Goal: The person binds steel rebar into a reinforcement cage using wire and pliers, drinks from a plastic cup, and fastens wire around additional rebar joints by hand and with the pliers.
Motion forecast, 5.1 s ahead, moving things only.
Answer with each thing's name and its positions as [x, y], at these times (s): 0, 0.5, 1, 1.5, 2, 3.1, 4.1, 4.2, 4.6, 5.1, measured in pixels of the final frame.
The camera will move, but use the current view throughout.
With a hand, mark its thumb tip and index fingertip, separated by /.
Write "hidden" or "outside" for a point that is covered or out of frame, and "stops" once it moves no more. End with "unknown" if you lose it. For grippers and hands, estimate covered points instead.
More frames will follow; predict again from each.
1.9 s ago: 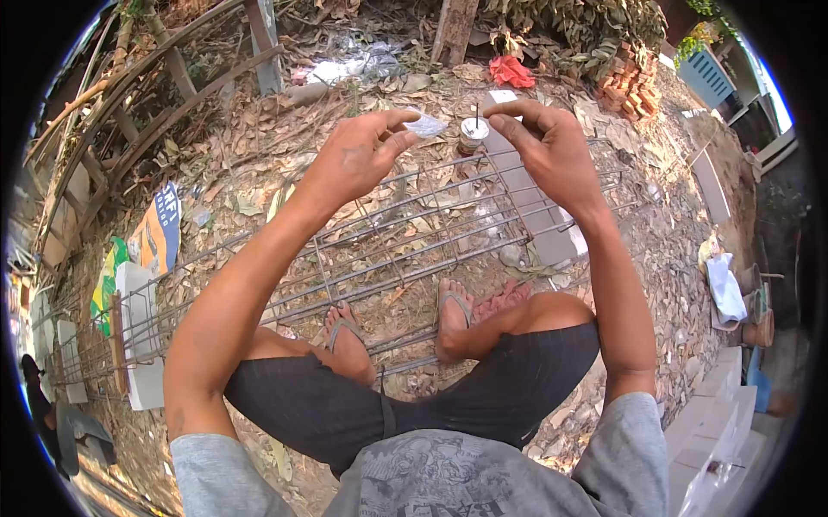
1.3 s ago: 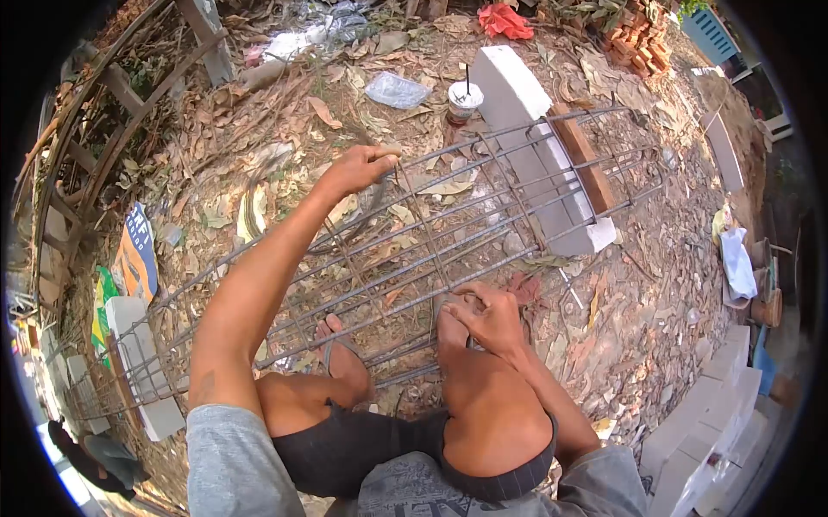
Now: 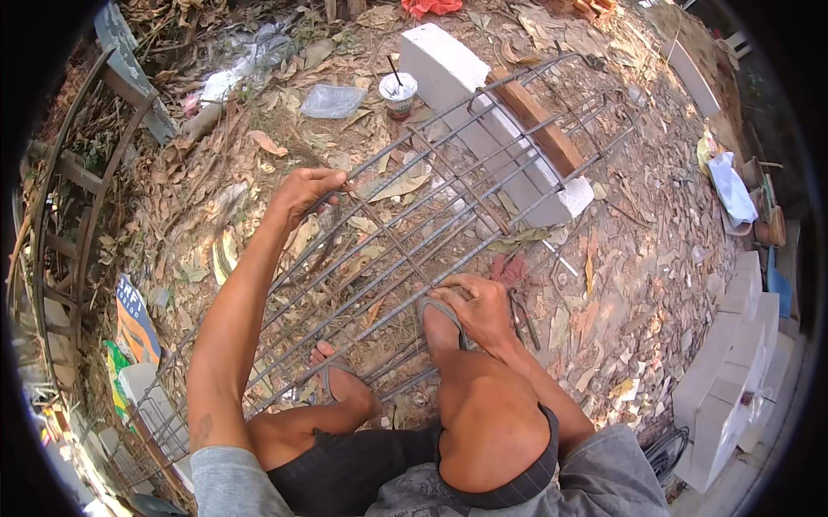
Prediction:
thin strand of tie wire: hidden hidden hidden [360, 166] [342, 152] [347, 177] [343, 177] [340, 171] [327, 185] [343, 184]
left hand: [346, 176]/[345, 179] [344, 173]/[344, 179] [344, 174]/[343, 180] [345, 175]/[347, 183] [347, 172]/[348, 182] [348, 170]/[350, 181] [341, 174]/[354, 185] [342, 173]/[355, 186] [346, 176]/[354, 191] [337, 190]/[340, 177]
right hand: [442, 292]/[442, 287] [440, 294]/[441, 289] [441, 292]/[442, 287] [394, 144]/[399, 143] [345, 123]/[354, 120] [356, 196]/[357, 177] [341, 162]/[342, 160] [334, 158]/[338, 153] [332, 203]/[339, 200] [353, 223]/[356, 220]

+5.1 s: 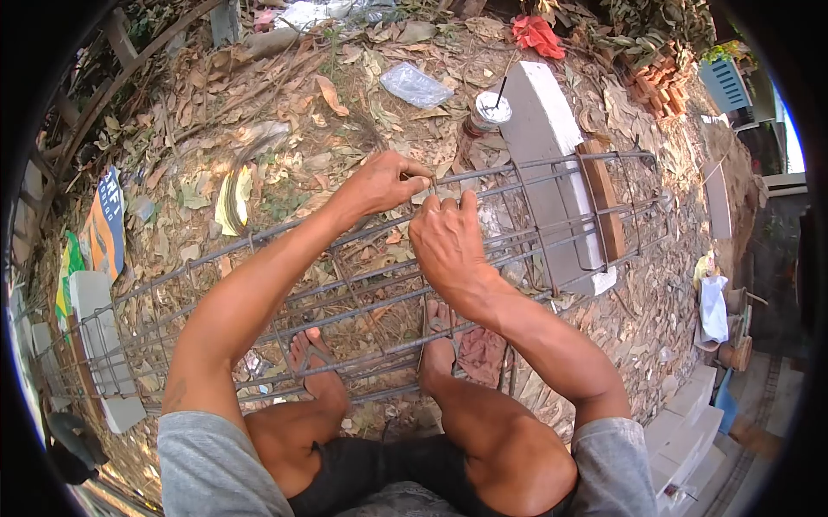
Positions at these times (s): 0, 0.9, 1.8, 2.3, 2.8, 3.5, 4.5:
metal pliers: [508, 364] [508, 364] [508, 364] [508, 364] [508, 364] [508, 364] [566, 232]
thin strand of tie wire: [433, 184] [437, 161] [423, 166] [430, 174] [428, 177] [423, 184] [433, 182]
right hand: [431, 229]/[433, 227] [448, 142]/[446, 149] [406, 174]/[424, 169] [439, 162]/[454, 172] [437, 173]/[440, 167] [499, 387]/[520, 376] [630, 254]/[597, 203]

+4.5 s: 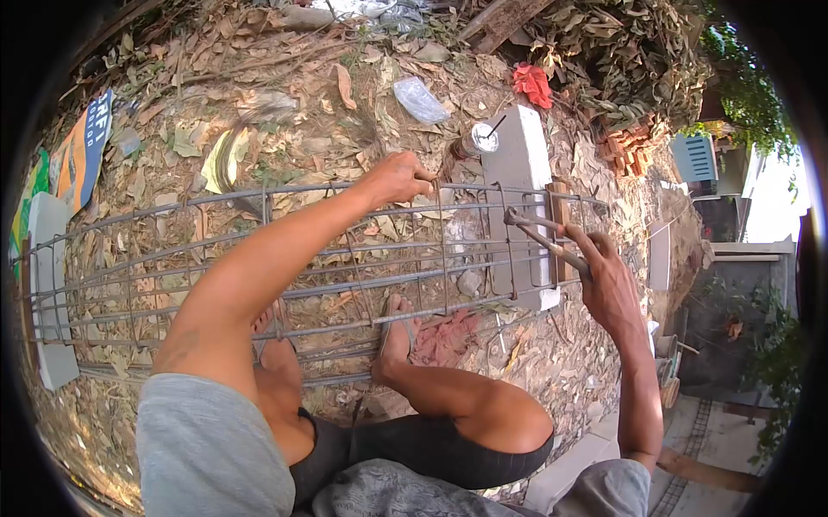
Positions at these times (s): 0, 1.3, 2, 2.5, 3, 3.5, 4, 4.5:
metal pliers: [546, 239] [467, 154] [472, 156] [477, 168] stops
left hand: [429, 189]/[429, 177] [426, 190]/[430, 177] [436, 215]/[429, 187] stops
right hand: [588, 265]/[570, 224] [505, 153]/[508, 144] [500, 149]/[511, 124] [496, 166]/[523, 168] [509, 164]/[520, 154] [524, 182]/[523, 166] [510, 163]/[529, 154] [510, 159]/[493, 137]

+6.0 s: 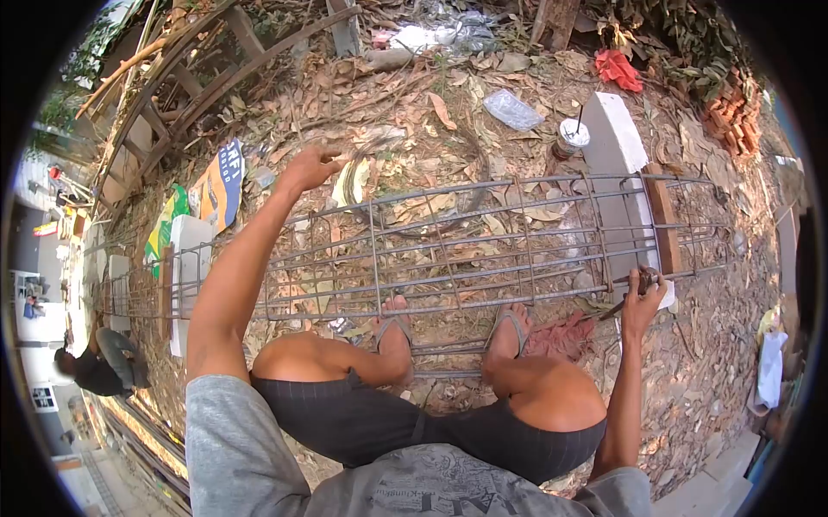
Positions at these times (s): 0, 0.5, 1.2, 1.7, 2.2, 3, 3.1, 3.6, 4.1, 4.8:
metal pliers: [627, 301] [624, 281] stops
looped bundle of tie wire: [483, 168] [479, 162] [479, 157] [233, 159] [218, 274] [198, 276] [196, 271] [117, 402] [159, 436] [167, 440]
left hand: [340, 166]/[338, 153] [353, 209]/[364, 200] [354, 186]/[350, 178] [154, 241]/[152, 236] [222, 339]/[216, 337] [235, 307]/[222, 296] [232, 289]/[224, 279] [133, 374]/[131, 360] [151, 429]/[148, 412] [171, 421]/[169, 411]
right hand: [637, 271]/[649, 264] [649, 335]/[653, 335] [590, 363]/[600, 359] [593, 338]/[603, 328] [617, 330]/[628, 317] [412, 271]/[415, 220] [348, 288]/[351, 253] [222, 331]/[225, 314] [214, 413]/[215, 406] [212, 408]/[213, 398]

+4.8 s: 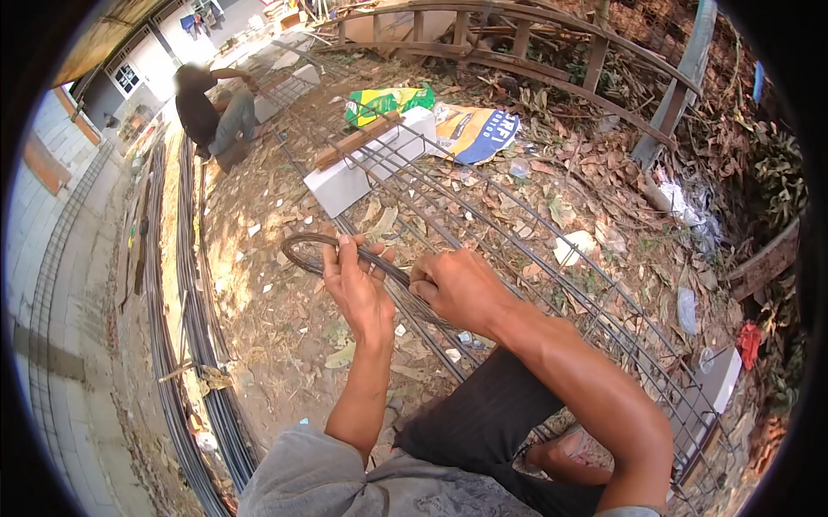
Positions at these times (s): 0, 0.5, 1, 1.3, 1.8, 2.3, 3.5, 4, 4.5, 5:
looped bundle of tie wire: [356, 256] [344, 260] [340, 279] [378, 275] [386, 278] [340, 258] [353, 345] stops
thin strand of tie wire: hidden [422, 274] [475, 278] [532, 311] [552, 331] [712, 327] [597, 247] [685, 237] [666, 222] [685, 241]
left hand: [340, 239]/[333, 226] [329, 243]/[323, 230] [293, 245]/[304, 248] [330, 230]/[343, 233] [337, 238]/[353, 244] [295, 229]/[316, 223] [572, 221]/[567, 241] [643, 99]/[664, 120] [611, 144]/[619, 166] [660, 159]/[652, 180]
right hand: [419, 286]/[424, 278] [427, 282]/[428, 273] [508, 291]/[503, 290] [565, 330]/[562, 315] [588, 353]/[588, 332] [725, 340]/[724, 329] [757, 405]/[763, 385] [707, 399]/[709, 386] [753, 411]/[766, 392] [721, 405]/[734, 370]

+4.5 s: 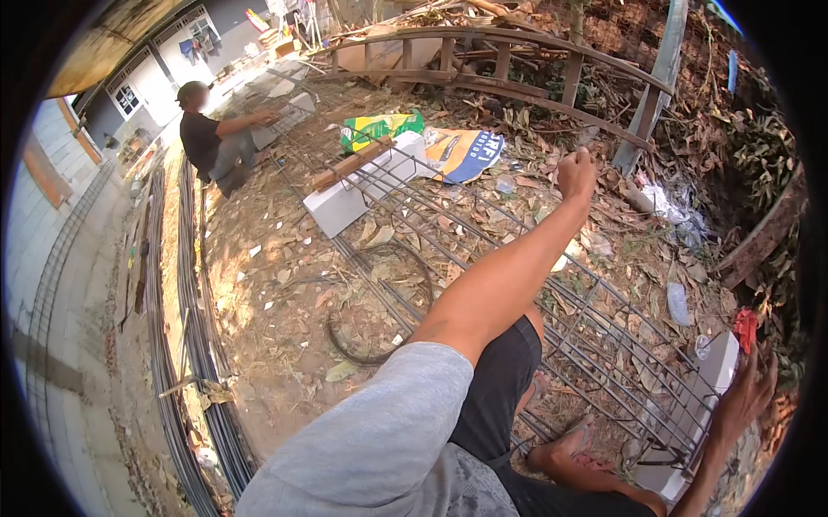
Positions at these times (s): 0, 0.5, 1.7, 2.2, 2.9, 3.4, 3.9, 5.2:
thin strand of tie wire: [634, 207] [653, 220] [701, 312] [697, 321] [691, 326] [688, 317] [678, 322] [679, 324]
left hand: [579, 146]/[589, 166] [621, 151]/[617, 171] [701, 292]/[698, 290] [705, 280]/[702, 283] [706, 282]/[703, 291] [690, 273]/[691, 283] [678, 271]/[679, 272] [691, 283]/[694, 276]
right hand: [752, 371]/[761, 349] [716, 368]/[724, 336] [692, 343]/[704, 320] [698, 342]/[693, 333] [692, 344]/[686, 337] [695, 334]/[680, 325] [684, 338]/[673, 331] [673, 342]/[661, 343]

